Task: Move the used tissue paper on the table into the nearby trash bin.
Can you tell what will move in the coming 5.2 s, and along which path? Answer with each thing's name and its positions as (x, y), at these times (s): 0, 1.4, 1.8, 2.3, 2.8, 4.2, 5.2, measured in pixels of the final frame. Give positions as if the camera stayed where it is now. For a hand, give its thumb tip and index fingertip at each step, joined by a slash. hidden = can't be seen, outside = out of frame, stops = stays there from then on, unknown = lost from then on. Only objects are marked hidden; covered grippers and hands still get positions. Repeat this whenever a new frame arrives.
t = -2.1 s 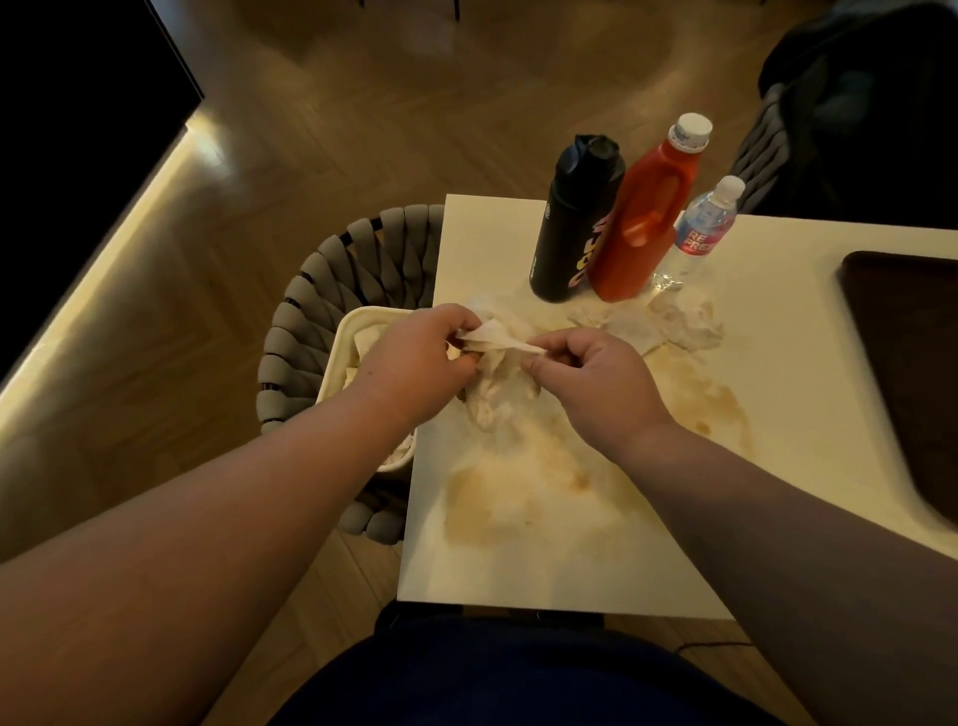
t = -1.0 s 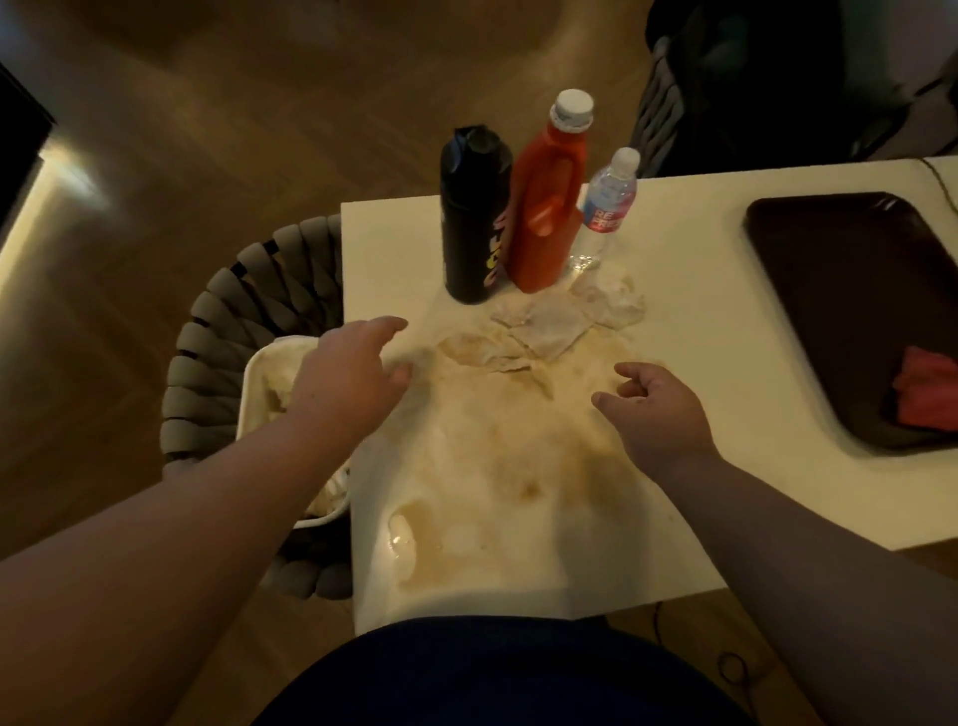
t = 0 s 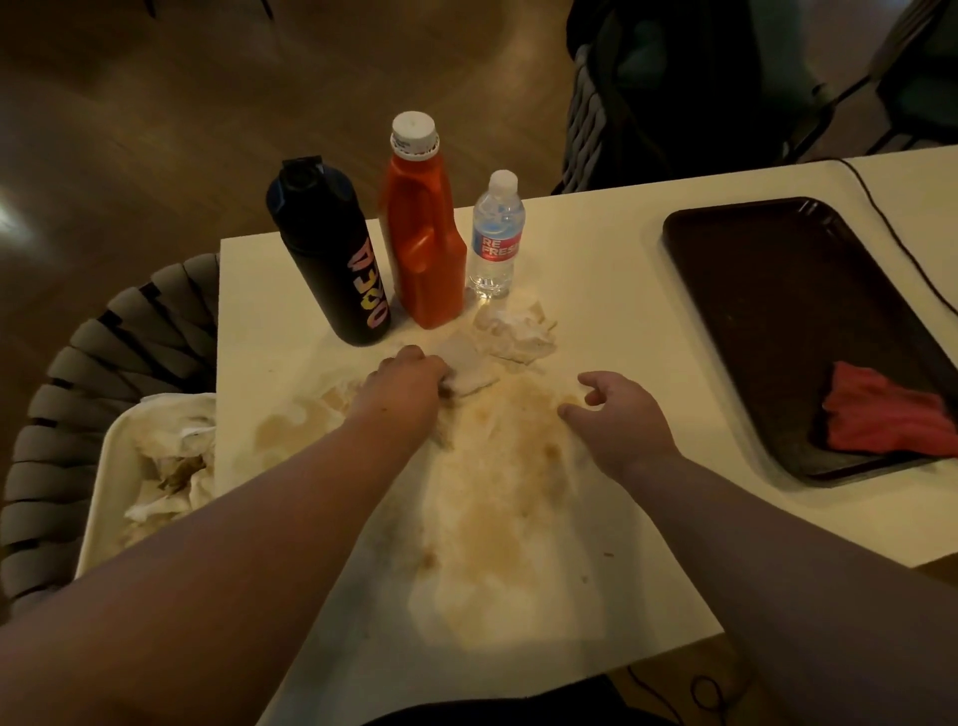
flat white tissue: (463, 364) (108, 461) (172, 497) (173, 497) (173, 497) (173, 497) hidden
crumpled white tissue: (512, 329) (315, 435) (265, 499) (115, 546) hidden (141, 551) (141, 551)
brown soaked tissue: (336, 413) (336, 413) (336, 413) (336, 413) (336, 413) (366, 447) (201, 460)
small tissue scrap: hidden (506, 333) (506, 333) (506, 333) (506, 333) (505, 329) (401, 453)
left hand: (428, 383)/(443, 368) (79, 501)/(86, 482) (166, 534)/(163, 515) (18, 587)/(22, 554) (217, 484)/(212, 450) (336, 444)/(347, 430) (156, 454)/(170, 439)
right hand: (564, 402)/(581, 373) (334, 456)/(338, 448) (273, 530)/(275, 522) (103, 572)/(151, 512) (416, 445)/(442, 414) (511, 332)/(519, 326) (413, 437)/(423, 442)

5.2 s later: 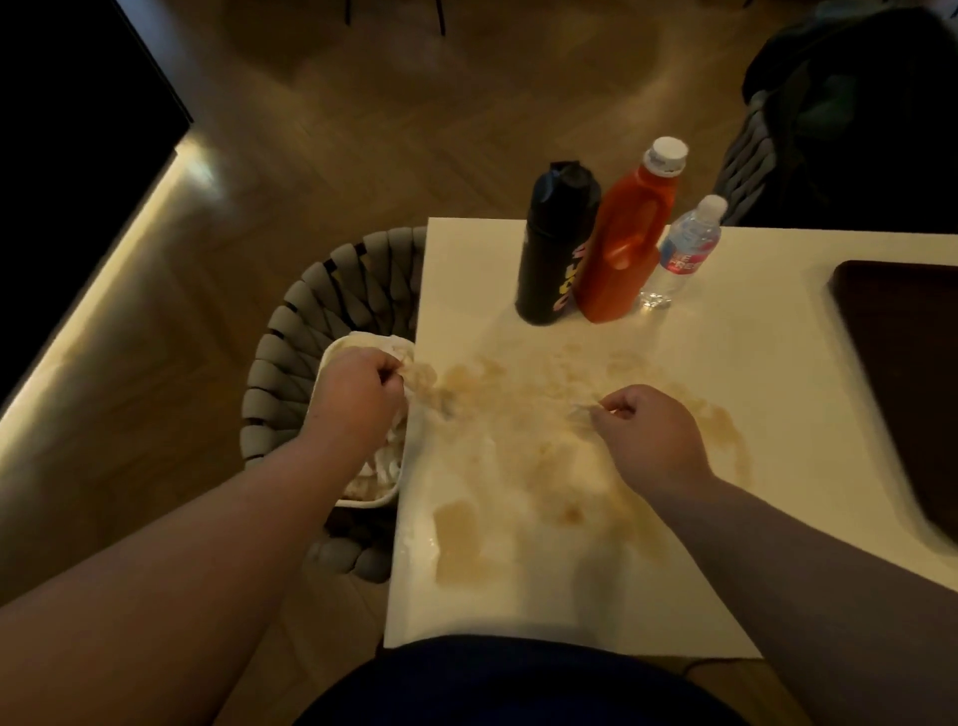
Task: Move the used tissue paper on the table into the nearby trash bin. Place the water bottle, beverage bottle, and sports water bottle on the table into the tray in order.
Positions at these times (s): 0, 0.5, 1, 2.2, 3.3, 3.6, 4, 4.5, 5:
brown soaked tissue: (424, 383) (380, 401) (363, 401) hidden hidden hidden hidden hidden hidden
small tissue scrap: (588, 413) (557, 449) (372, 450) hidden hidden hidden hidden hidden hidden
small clear water bottle: (684, 251) (684, 251) (684, 251) (684, 251) (684, 251) (680, 252) (732, 274) outside outside
left hand: (392, 370)/(398, 363) (344, 402)/(354, 392) (321, 416)/(324, 381) (552, 460)/(549, 433) (653, 342)/(630, 290) (666, 356)/(642, 309) (714, 347)/(683, 304) outside outside
right hand: (595, 404)/(600, 411) (575, 438)/(576, 450) (387, 448)/(388, 445) (669, 524)/(664, 521) (684, 274)/(732, 244) (670, 254)/(716, 214) (712, 274)/(744, 248) (938, 385)/outside outside

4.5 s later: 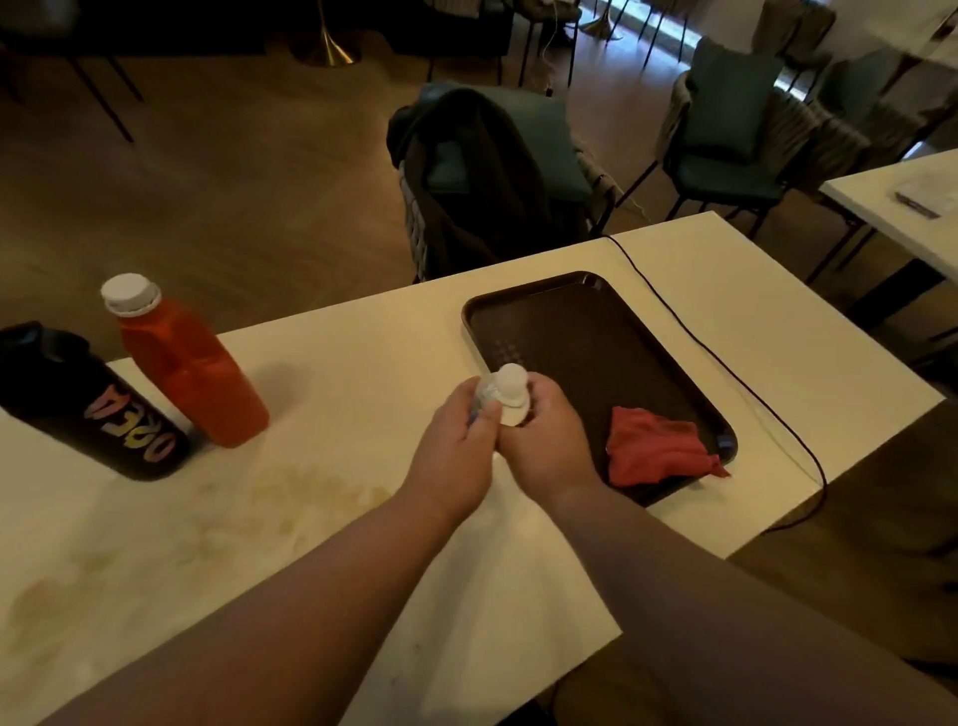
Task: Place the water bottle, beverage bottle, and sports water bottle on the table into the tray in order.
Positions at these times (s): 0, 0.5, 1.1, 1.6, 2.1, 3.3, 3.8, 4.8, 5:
small clear water bottle: (501, 400) (592, 402) (584, 408) stops
orange beverage bottle: (192, 367) (192, 367) (192, 367) (190, 366) (290, 342) (559, 343) stops
black sports bottle: (93, 404) (93, 404) (93, 404) (93, 404) (93, 404) (93, 404) (93, 404) (340, 265) (462, 253)
left hand: (492, 395)/(503, 377) (595, 402)/(588, 376) (365, 458)/(347, 427) (127, 439)/(125, 415) (255, 348)/(219, 306) (492, 337)/(462, 304) (145, 474)/(101, 471) (318, 285)/(274, 227) (413, 293)/(367, 238)
right hand: (477, 422)/(497, 384) (585, 414)/(599, 383) (365, 518)/(382, 472) (119, 352)/(157, 339) (277, 311)/(272, 324) (552, 314)/(607, 267) (181, 479)/(243, 410) (306, 250)/(338, 191) (438, 234)/(474, 184)

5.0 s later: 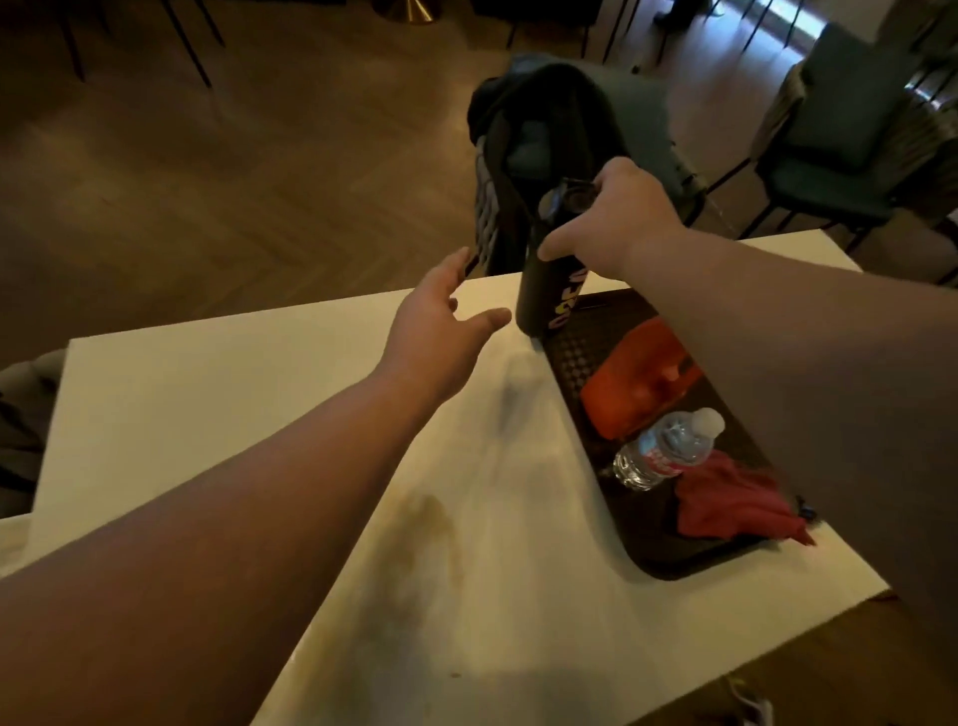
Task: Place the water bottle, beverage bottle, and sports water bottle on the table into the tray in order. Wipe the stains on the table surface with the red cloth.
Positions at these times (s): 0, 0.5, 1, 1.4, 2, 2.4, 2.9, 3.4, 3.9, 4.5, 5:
black sports bottle: (557, 260) (598, 308) (600, 316) stops
red cloth: (735, 501) (735, 501) (735, 501) (735, 501) (735, 501) (730, 497) (687, 580) outside outside outside (405, 646)
left hand: (507, 307)/(462, 237) (557, 343)/(513, 280) (552, 341)/(526, 311) (555, 349)/(552, 381) (567, 572)/(557, 506) (590, 576)/(571, 517) (696, 620)/(676, 514) outside outside outside outside
right hand: (543, 243)/(590, 187) (599, 292)/(633, 256) (598, 299)/(650, 266) (678, 242)/(690, 285) (706, 538)/(706, 533) (738, 524)/(749, 499) (703, 568)/(700, 558) outside outside outside (383, 684)/(376, 656)

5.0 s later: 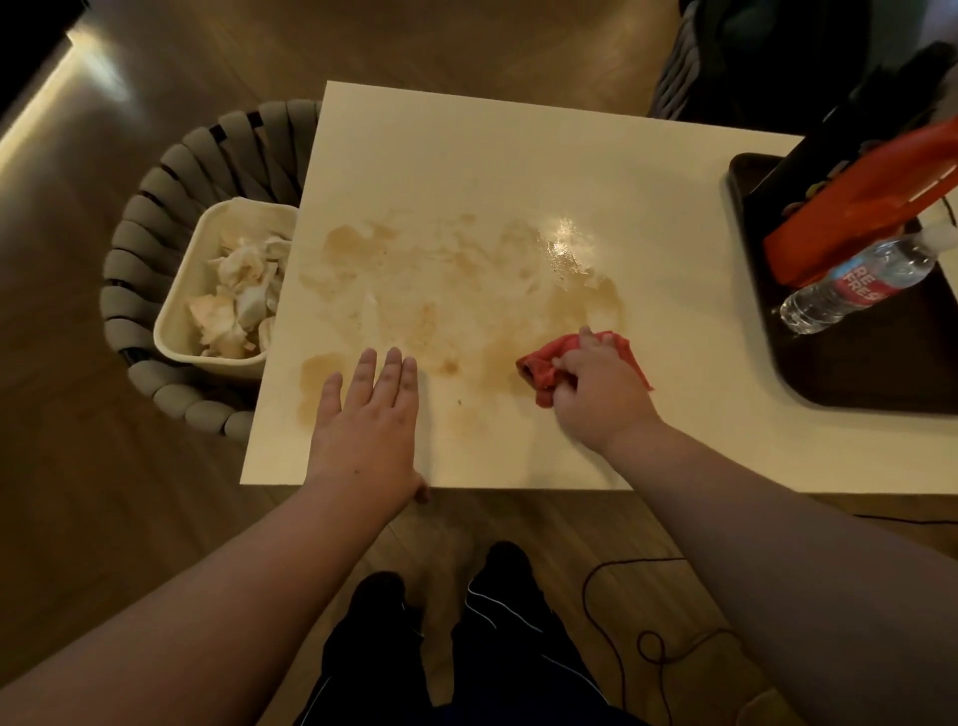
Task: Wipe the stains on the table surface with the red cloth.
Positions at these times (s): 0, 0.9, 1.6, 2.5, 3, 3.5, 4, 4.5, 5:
red cloth: (576, 365) (559, 408) (452, 436) (443, 455) (437, 427) (445, 406) (328, 426) (354, 382) (311, 392)
left hand: (436, 475)/(403, 345) (434, 485)/(401, 337) (423, 453)/(389, 344) (417, 443)/(390, 347) (441, 473)/(437, 369) (444, 451)/(451, 379) (303, 472)/(325, 407) (333, 418)/(351, 361) (299, 425)/(321, 387)
right hand: (558, 381)/(547, 370) (561, 428)/(562, 374) (442, 452)/(427, 400) (433, 483)/(418, 427) (429, 441)/(411, 424) (478, 447)/(493, 394) (484, 454)/(490, 375) stops

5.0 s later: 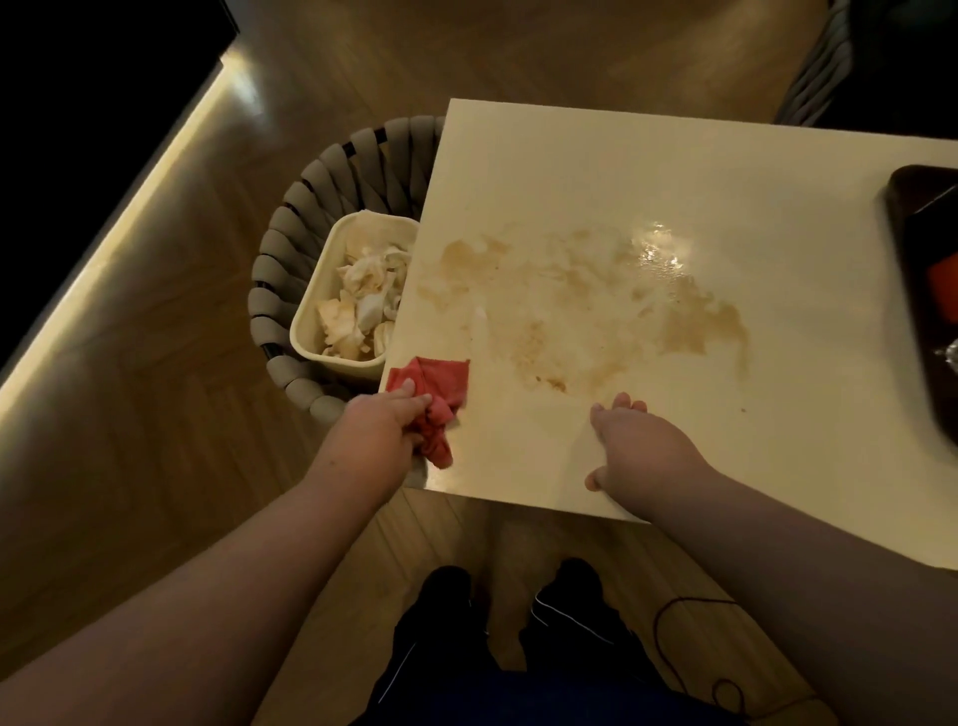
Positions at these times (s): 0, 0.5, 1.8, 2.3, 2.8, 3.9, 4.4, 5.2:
red cloth: (430, 401) (500, 388) (580, 382) (627, 366) (611, 337) (641, 382) (681, 394) (528, 352)
left hand: (415, 430)/(435, 396) (488, 417)/(506, 368) (485, 438)/(470, 420) (478, 434)/(466, 422) (481, 425)/(471, 415) (478, 432)/(464, 420) (479, 433)/(464, 425) (496, 426)/(479, 415)
right hand: (592, 476)/(595, 394) (595, 474)/(595, 395) (576, 422)/(545, 392) (621, 398)/(595, 377) (592, 351)/(587, 356) (633, 412)/(608, 389) (676, 405)/(652, 395) (597, 432)/(633, 353)

